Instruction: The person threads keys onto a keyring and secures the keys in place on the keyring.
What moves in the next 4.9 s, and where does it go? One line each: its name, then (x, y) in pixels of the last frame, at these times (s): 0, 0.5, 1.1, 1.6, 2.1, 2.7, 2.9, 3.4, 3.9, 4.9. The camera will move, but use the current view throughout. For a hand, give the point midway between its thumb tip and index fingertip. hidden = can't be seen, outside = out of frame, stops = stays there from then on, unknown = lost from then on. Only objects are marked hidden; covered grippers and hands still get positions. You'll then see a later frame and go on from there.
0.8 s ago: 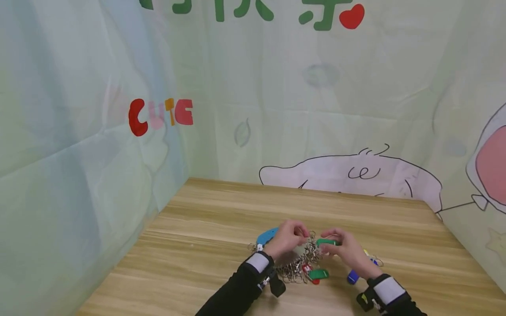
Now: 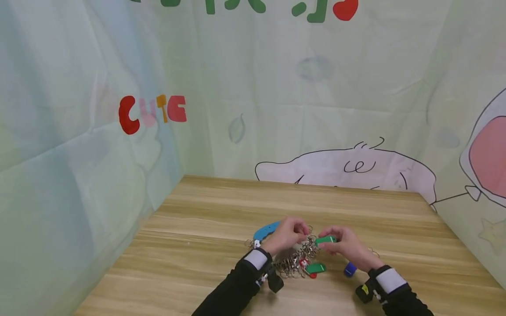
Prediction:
key with green tag: (325, 241) (324, 236) (323, 244) (318, 264) stops
key with blue tag: (350, 269) (350, 269) (350, 269) (350, 269) (351, 265) (340, 241) (340, 231) (329, 248) (321, 235) (321, 250)
left hand: (297, 235) (298, 235) (300, 238) (302, 249) (299, 249) (305, 251) (306, 250) (302, 240) (303, 233) (304, 236)
right hand: (309, 239) (310, 234) (311, 240) (325, 240) (343, 252) (328, 229) (327, 218) (307, 234) (302, 234) (304, 238)

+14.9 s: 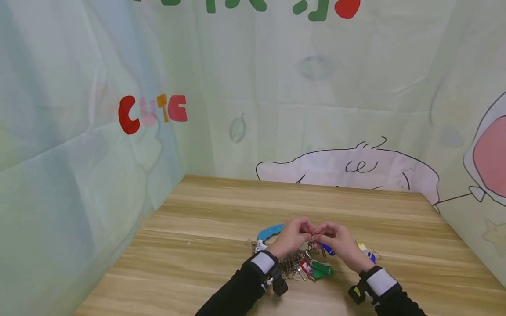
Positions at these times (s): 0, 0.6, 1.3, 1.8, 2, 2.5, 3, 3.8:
key with blue tag: (327, 249) (326, 245) (327, 233) (327, 233) (327, 233) (327, 233) (325, 239) (326, 260)
left hand: (301, 233) (299, 232) (299, 233) (300, 233) (300, 233) (300, 234) (303, 237) (306, 243)
right hand: (305, 234) (305, 236) (315, 228) (317, 229) (317, 229) (317, 229) (314, 234) (342, 236)

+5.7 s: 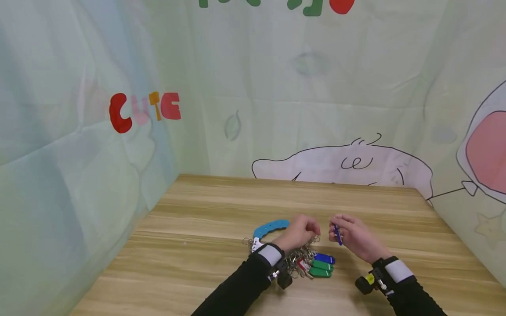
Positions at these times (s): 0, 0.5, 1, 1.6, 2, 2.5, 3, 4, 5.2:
key with blue tag: (338, 234) (327, 242) (329, 248) (329, 250) stops
right hand: (320, 220) (305, 233) (304, 237) (304, 237) (304, 236) stops

